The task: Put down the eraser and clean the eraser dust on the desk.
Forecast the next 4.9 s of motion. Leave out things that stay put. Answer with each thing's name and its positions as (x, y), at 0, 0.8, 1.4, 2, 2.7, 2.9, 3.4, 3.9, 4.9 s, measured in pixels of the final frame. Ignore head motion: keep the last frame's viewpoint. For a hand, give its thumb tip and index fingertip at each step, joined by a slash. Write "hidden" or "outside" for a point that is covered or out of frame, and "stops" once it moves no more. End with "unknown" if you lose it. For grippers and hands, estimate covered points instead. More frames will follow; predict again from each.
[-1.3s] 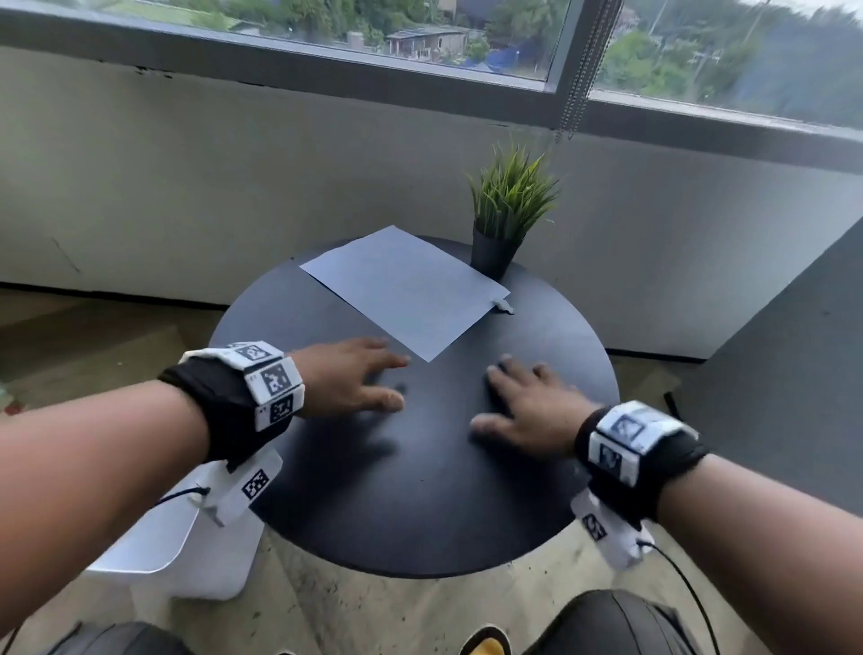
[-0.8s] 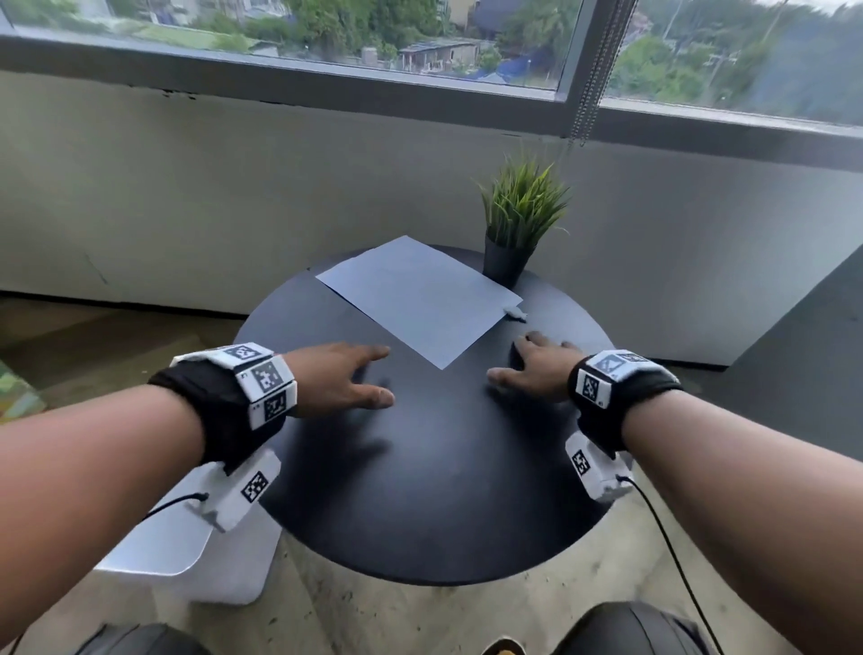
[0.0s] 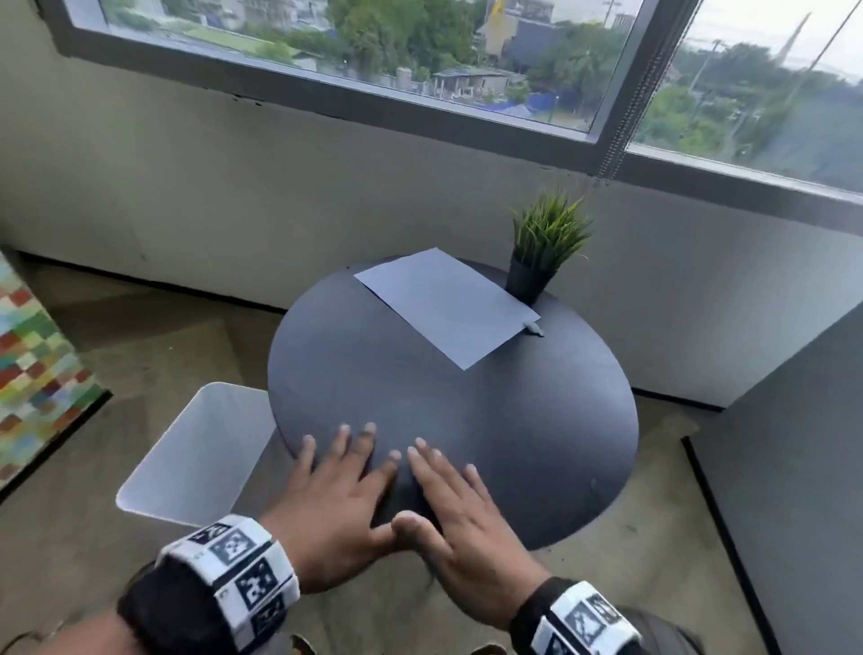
white plastic trash bin: (209, 459) (209, 459) (209, 459) (246, 499) (258, 590) (258, 613) (248, 604) (237, 573) (243, 530)
left hand: (421, 527)/(401, 448) (414, 452)/(410, 400) (206, 412)/(167, 426) (208, 525)/(196, 517) (243, 544)/(246, 537) (267, 569)/(247, 524) (280, 522)/(248, 487) (270, 531)/(259, 495) (268, 530)/(262, 488)
right hand: (402, 516)/(407, 448) (427, 500)/(437, 442) (390, 475)/(393, 424) (482, 456)/(514, 420) (381, 528)/(435, 462) (264, 567)/(310, 469) (271, 525)/(315, 453) (266, 510)/(300, 439) (218, 552)/(233, 476)

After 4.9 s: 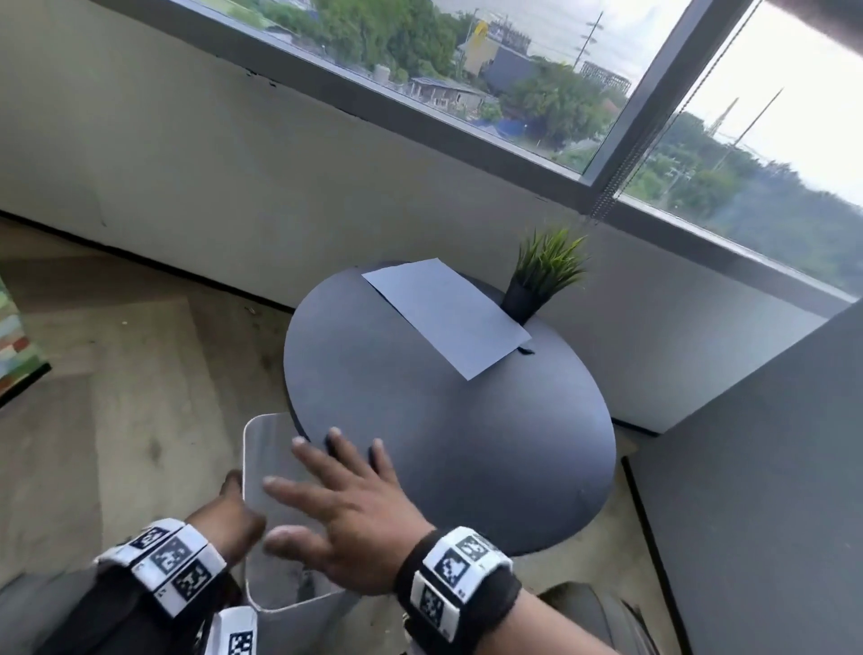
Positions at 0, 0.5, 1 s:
white plastic trash bin: (286, 524) (322, 525) (320, 526)
right hand: (264, 546)/(269, 469) (412, 453)/(439, 402) (425, 449)/(460, 421)

